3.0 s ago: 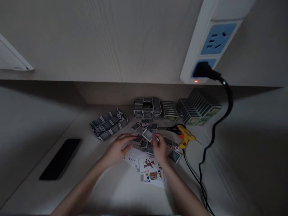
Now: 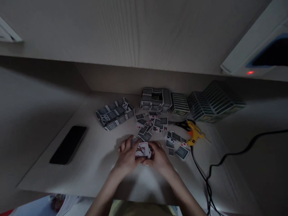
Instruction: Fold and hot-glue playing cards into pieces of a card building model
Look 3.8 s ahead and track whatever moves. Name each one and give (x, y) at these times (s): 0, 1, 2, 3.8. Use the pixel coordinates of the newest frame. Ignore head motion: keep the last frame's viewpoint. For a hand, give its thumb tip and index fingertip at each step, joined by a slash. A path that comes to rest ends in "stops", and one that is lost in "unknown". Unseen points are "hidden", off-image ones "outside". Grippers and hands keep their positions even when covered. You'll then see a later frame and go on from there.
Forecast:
stack of playing cards with joker on top: (143, 150) (139, 145) (137, 148) hidden
left hand: (142, 158)/(141, 141) (138, 150)/(134, 140) (130, 144)/(128, 141) unknown
right hand: (145, 162)/(146, 143) (140, 156)/(145, 142) (143, 151)/(141, 144) (141, 151)/(138, 148)

